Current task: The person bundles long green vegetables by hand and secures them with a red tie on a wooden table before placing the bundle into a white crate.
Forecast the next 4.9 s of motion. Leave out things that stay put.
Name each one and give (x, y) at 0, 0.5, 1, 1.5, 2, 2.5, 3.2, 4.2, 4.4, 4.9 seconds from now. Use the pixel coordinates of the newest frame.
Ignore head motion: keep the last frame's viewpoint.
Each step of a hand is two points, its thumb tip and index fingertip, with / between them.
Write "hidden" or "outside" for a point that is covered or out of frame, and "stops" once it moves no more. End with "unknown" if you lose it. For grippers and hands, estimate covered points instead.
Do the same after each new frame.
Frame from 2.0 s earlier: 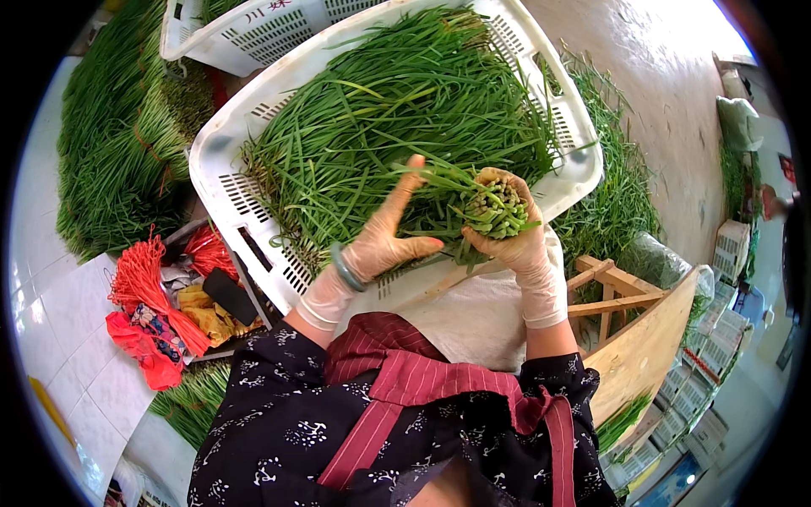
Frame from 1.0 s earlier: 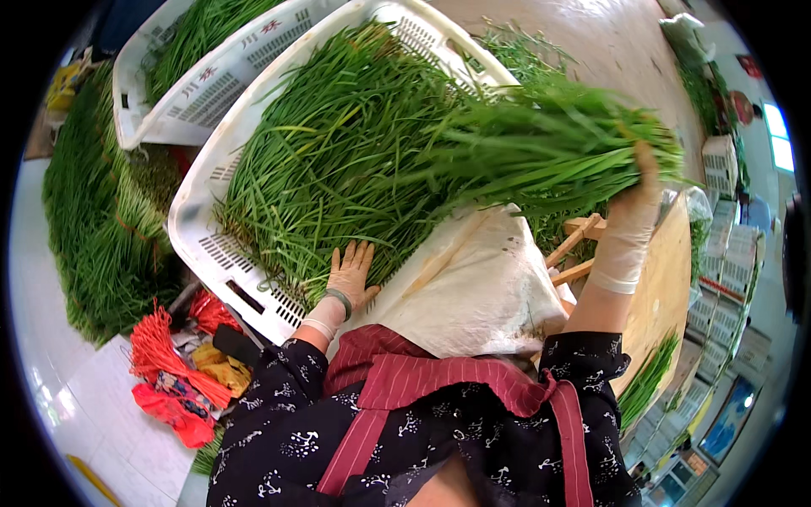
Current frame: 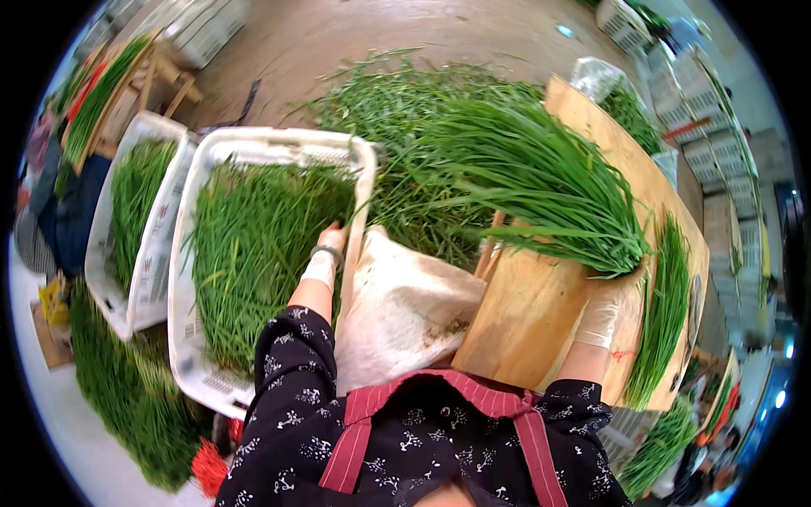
large bunch of green garlic chives: (539, 184) (557, 196) (572, 238) (555, 226) (550, 218) (701, 297) (688, 265) (682, 270) (664, 239) (592, 163)
left hand: (348, 224)/(337, 220) (376, 177)/(379, 170) (520, 198)/(524, 195) (507, 191)/(519, 194) (557, 212)/(556, 193) (690, 340)/(711, 287) (703, 298)/(713, 266) (701, 317)/(711, 280) (699, 256)/(704, 233) (663, 70)/(655, 74)
right hand: (646, 254)/(628, 229) (639, 259)/(626, 242) (600, 338)/(594, 310) (628, 221)/(609, 231) (545, 250)/(555, 190) (677, 336)/(707, 264) (639, 315)/(658, 249) (617, 307)/(659, 237) (588, 316)/(657, 227) (528, 292)/(546, 270)

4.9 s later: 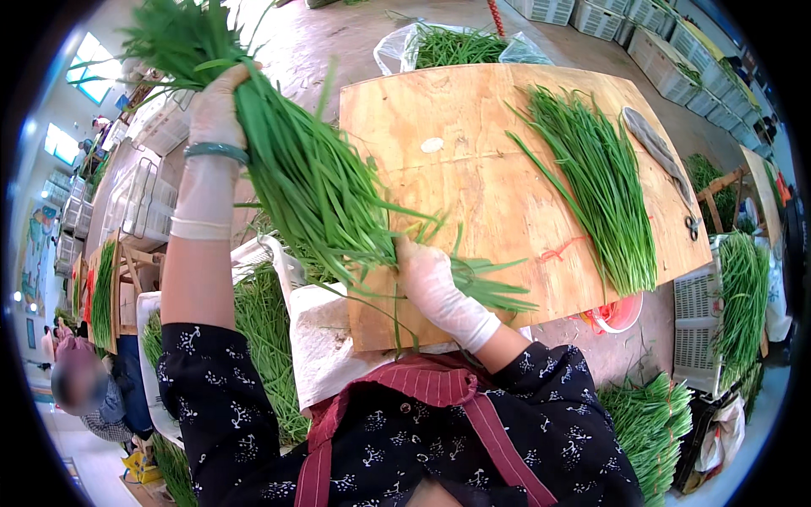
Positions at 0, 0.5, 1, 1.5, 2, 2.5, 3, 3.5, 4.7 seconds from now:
large bunch of green garlic chives: (285, 158) (264, 168) (210, 179) (203, 210) (194, 246) (173, 223) (174, 225) (173, 241) (156, 252)
left hand: (251, 64)/(258, 69) (191, 112)/(197, 109) (108, 152)/(117, 137) (121, 203)/(132, 185) (114, 262)/(119, 234) (111, 241)/(116, 218) (116, 245)/(119, 227) (113, 257)/(116, 231) (111, 272)/(105, 240)
right hand: (397, 262)/(398, 235) (427, 329)/(432, 310) (354, 158)/(354, 153) (277, 116)/(266, 119) (382, 85)/(374, 82) (256, 130)/(277, 127) (237, 167)/(234, 155) (236, 215)/(225, 192) (235, 178)/(248, 152)

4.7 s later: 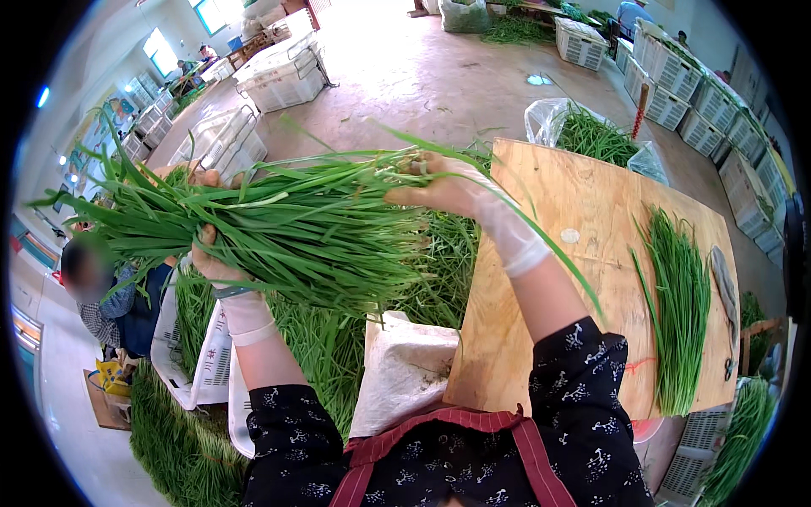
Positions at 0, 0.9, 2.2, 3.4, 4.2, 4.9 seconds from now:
large bunch of green garlic chives: (272, 228) (267, 232) (283, 254) (277, 267) stops
left hand: (205, 225)/(207, 182) (203, 241)/(203, 196) (203, 250)/(204, 217) (184, 270)/(185, 247) (187, 275)/(188, 240) (181, 280)/(181, 245)
right hand: (397, 194)/(410, 171) (433, 181)/(440, 181) (401, 181)/(398, 182) (447, 194)/(438, 196) (369, 228)/(369, 208) (373, 226)/(370, 217)

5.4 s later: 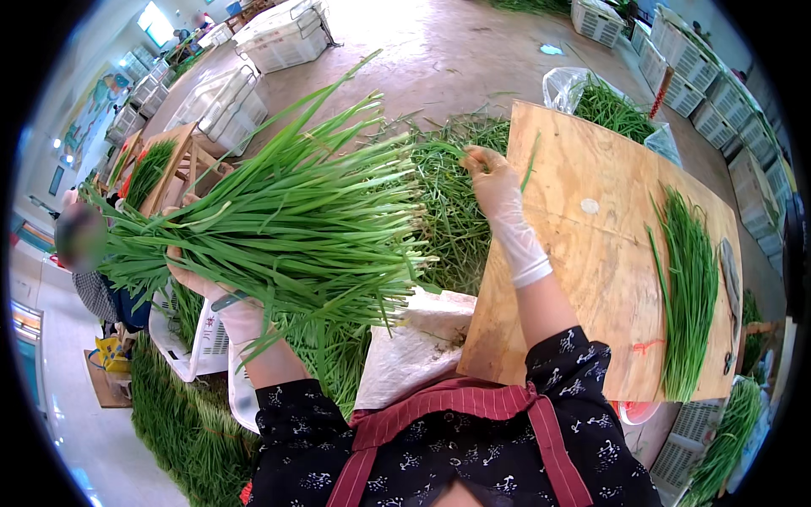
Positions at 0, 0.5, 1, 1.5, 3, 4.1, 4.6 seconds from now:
large bunch of green garlic chives: (279, 228) (291, 227) (296, 221) (306, 218) (314, 221) (294, 223) (294, 220)
left hand: (174, 254)/(168, 213) (188, 235)/(186, 198) (191, 231)/(204, 203) (204, 235)/(211, 199) (224, 224)/(231, 201) (204, 233)/(211, 207) (209, 222)/(215, 198)
right hand: (463, 159)/(466, 155) (394, 118)/(394, 132) (403, 158)/(396, 162) (467, 144)/(452, 144) (487, 189)/(476, 185) (409, 176)/(407, 115) (405, 214)/(389, 172)

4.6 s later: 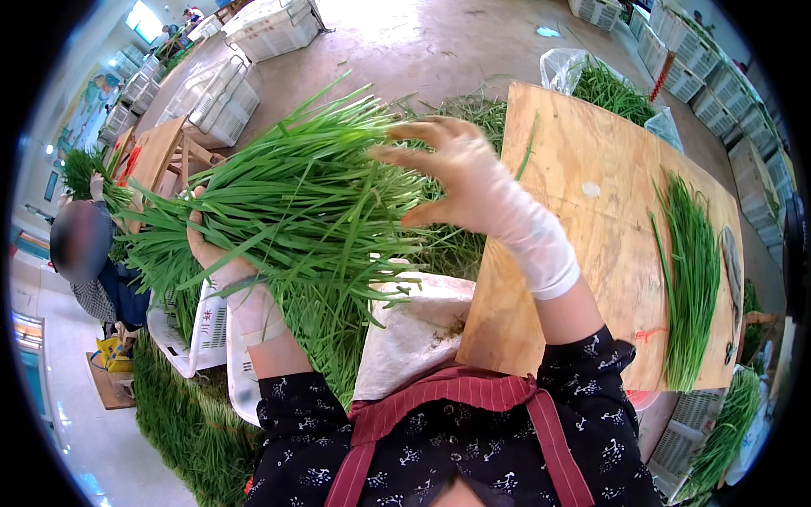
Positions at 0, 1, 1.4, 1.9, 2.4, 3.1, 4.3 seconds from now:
large bunch of green garlic chives: (285, 205) (287, 187) (289, 192) (287, 196) (282, 200) (292, 195) (290, 193)
left hand: (196, 213)/(202, 187) (184, 219)/(188, 190) (185, 218)/(189, 193) (184, 226)/(189, 201) (184, 231)/(194, 204) (189, 217)/(200, 191) (186, 220)/(197, 195)
right hand: (404, 197)/(386, 151) (379, 181)/(361, 164) (419, 164)/(403, 171) (402, 158)/(392, 148) (425, 197)/(423, 172) (409, 206)/(391, 203) (498, 193)/(478, 199)

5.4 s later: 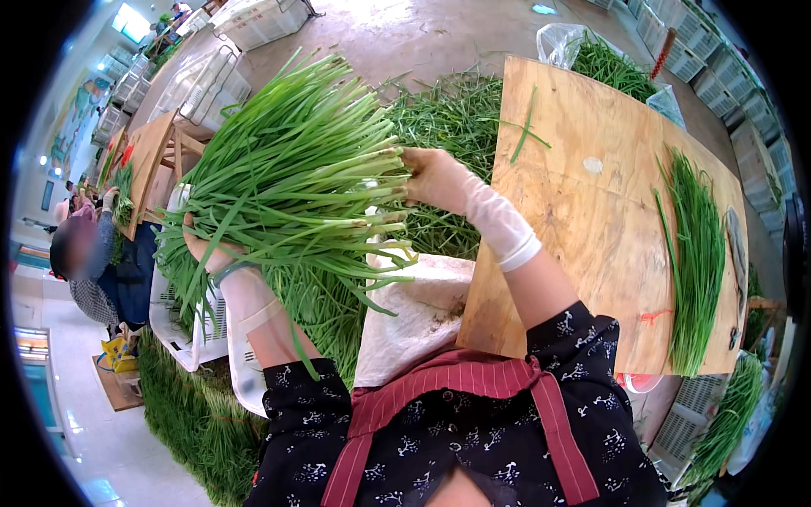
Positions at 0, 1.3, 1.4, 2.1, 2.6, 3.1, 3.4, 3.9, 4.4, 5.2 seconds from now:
large bunch of green garlic chives: (285, 180) (297, 169) (295, 171) (295, 176) (287, 187) (291, 185) (286, 187) (294, 167) (300, 165) (296, 160)
left hand: (188, 214)/(198, 194) (212, 198)/(230, 178) (207, 199)/(225, 178) (212, 201)/(227, 180) (204, 213)/(216, 192) (208, 207)/(221, 189) (201, 213)/(214, 193) (204, 205)/(215, 185) (204, 199)/(217, 175) (199, 197)/(213, 176)
right hand: (383, 189)/(381, 151) (356, 203)/(352, 210) (365, 215)/(363, 228) (383, 180)/(387, 183) (596, 97)/(577, 96) (381, 190)/(380, 184) (448, 139)/(442, 149) (383, 210)/(377, 208) (421, 205)/(415, 218) (396, 183)/(384, 183)

